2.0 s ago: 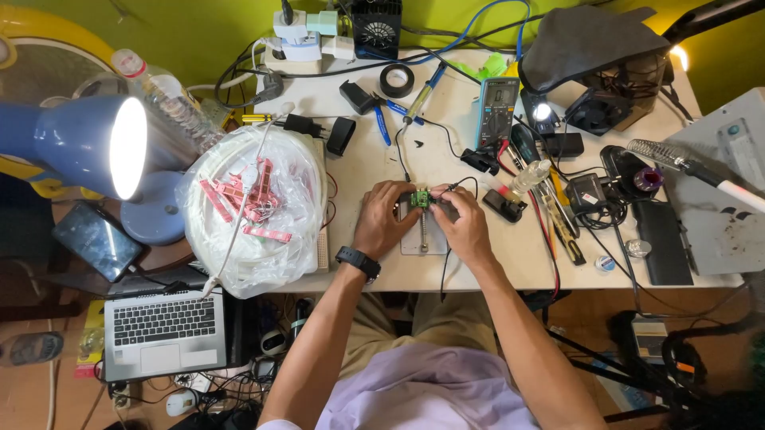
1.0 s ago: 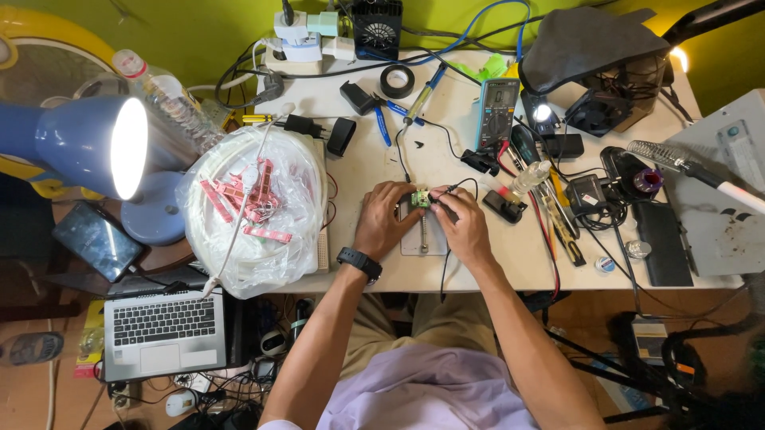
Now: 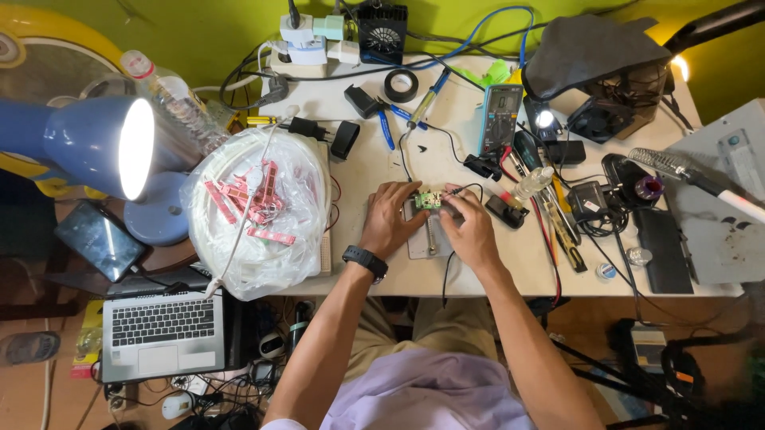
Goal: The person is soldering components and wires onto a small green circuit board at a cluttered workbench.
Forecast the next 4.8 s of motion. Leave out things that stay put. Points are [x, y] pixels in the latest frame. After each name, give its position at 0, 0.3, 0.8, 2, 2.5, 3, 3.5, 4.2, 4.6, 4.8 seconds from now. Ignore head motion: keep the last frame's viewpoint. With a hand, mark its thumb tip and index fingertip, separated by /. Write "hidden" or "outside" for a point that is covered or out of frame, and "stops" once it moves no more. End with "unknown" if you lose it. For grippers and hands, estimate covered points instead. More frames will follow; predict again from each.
left hand: [426, 214]/[422, 184] [427, 215]/[421, 198] [428, 214]/[419, 201] [425, 214]/[422, 188] [425, 215]/[421, 190] [425, 213]/[421, 189] [428, 213]/[422, 190] [424, 213]/[422, 187] [420, 206]/[417, 192] [423, 209]/[416, 194]
right hand: [440, 210]/[442, 195] [435, 237]/[435, 230] [436, 247]/[434, 243] [435, 238]/[431, 232] [434, 233]/[430, 224] [430, 227]/[430, 224] [429, 230]/[433, 227] [426, 230]/[432, 221] [441, 211]/[440, 204] [439, 209]/[444, 205]

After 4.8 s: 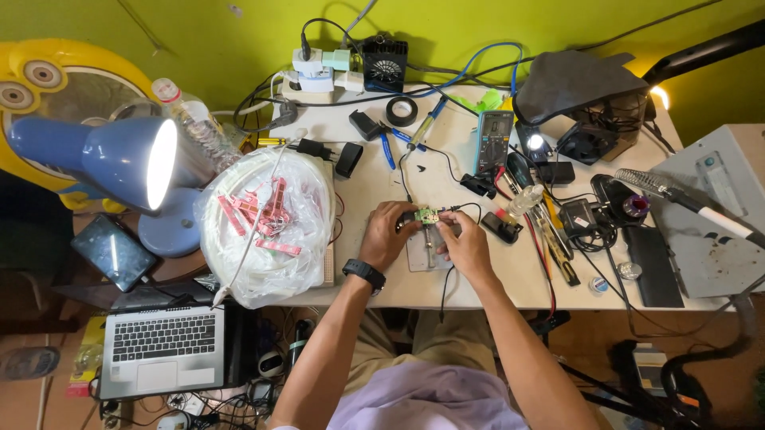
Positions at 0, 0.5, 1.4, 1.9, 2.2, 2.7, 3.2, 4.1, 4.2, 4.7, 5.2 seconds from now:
metal circuit board holder: [427, 250] [427, 250] [422, 238] [437, 223] [434, 225] [422, 241] [424, 246] stops
left hand: [423, 224]/[417, 210] [422, 223]/[418, 207] [382, 210]/[386, 193] [376, 207]/[386, 193] [377, 206]/[387, 194] [407, 214]/[410, 204] [408, 221]/[411, 208] [413, 226]/[415, 223] [413, 227]/[416, 223] [410, 221]/[414, 220] [409, 220]/[413, 219]
right hand: [439, 224]/[443, 220] [436, 228]/[440, 218] [428, 242]/[436, 242] [451, 227]/[439, 229] [445, 230]/[439, 231] [427, 239]/[431, 236] [427, 244]/[432, 244] [419, 243]/[432, 221] [419, 241]/[430, 219] [421, 239]/[424, 221] [425, 238]/[427, 225]

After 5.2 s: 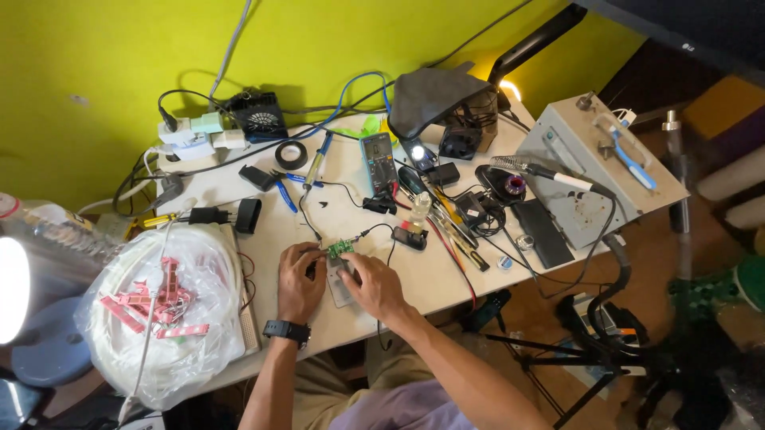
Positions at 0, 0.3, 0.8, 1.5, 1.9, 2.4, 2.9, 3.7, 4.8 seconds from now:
white-handled soldering iron: [547, 173] [547, 173] [547, 173] [549, 173] [582, 174] [621, 206] [582, 205] [517, 196] [573, 221]
small round tin with blue label: [506, 263] [506, 263] [506, 263] [506, 263] [506, 263] [506, 265] [516, 230] [481, 205] [529, 226]
left hand: [321, 257]/[326, 254] [317, 257]/[323, 253] [322, 253]/[323, 249] [476, 230]/[481, 228] [461, 234]/[467, 233] [504, 280]/[510, 258] [520, 239]/[519, 217] [494, 214]/[493, 190] [512, 227]/[505, 206]
right hand: [341, 270]/[342, 257] [366, 270]/[367, 267] [428, 250]/[419, 256] [554, 185]/[561, 183] [596, 179]/[600, 178] [646, 224]/[645, 220] [603, 229]/[595, 210] [475, 224]/[501, 213] [518, 236]/[558, 235]

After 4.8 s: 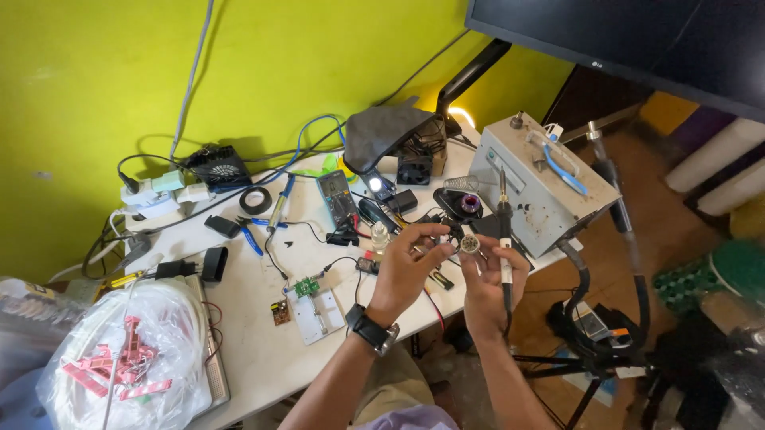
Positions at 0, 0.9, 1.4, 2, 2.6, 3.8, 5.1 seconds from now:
white-handled soldering iron: [506, 235] [462, 269] [507, 255] [551, 261] [491, 251] [490, 255] [485, 258]
small round tin with blue label: [470, 245] [428, 267] [450, 283] [461, 285] stops
left hand: [452, 248]/[445, 228] [436, 276]/[428, 252] [455, 290]/[455, 274] [466, 294]/[455, 277] stops
right hand: [462, 255]/[497, 250] [427, 276]/[450, 263] [517, 274]/[513, 254] [563, 258]/[594, 247] [492, 251]/[508, 227] [493, 255]/[507, 230] [485, 257]/[501, 233]

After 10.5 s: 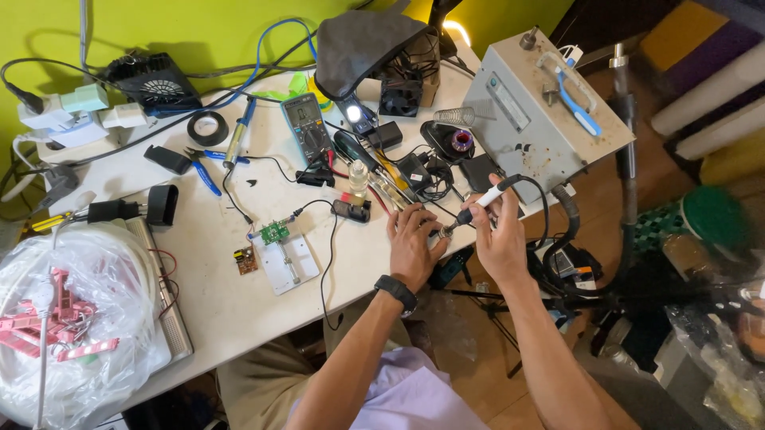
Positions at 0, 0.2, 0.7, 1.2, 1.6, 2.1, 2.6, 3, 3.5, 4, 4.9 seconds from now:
white-handled soldering iron: [475, 208] [472, 206] [473, 207] [479, 208] [474, 207] [534, 196] [546, 197] [510, 208] [485, 208] [486, 220] [277, 220]
left hand: [449, 238]/[439, 230] [447, 236]/[440, 229] [448, 238]/[440, 230] [449, 239]/[440, 230] [448, 239]/[440, 230] [447, 239]/[441, 229] [448, 241]/[439, 230] [447, 240]/[439, 229] [446, 240]/[439, 229] [430, 216]/[448, 209] [269, 224]/[293, 203]
right hand: [473, 205]/[490, 176] [470, 202]/[487, 173] [470, 205]/[486, 176] [481, 204]/[501, 174] [473, 204]/[490, 175] [551, 189]/[574, 169] [562, 194]/[586, 170] [518, 202]/[541, 176] [491, 205]/[505, 178] [488, 216]/[486, 221] [367, 229]/[366, 220]

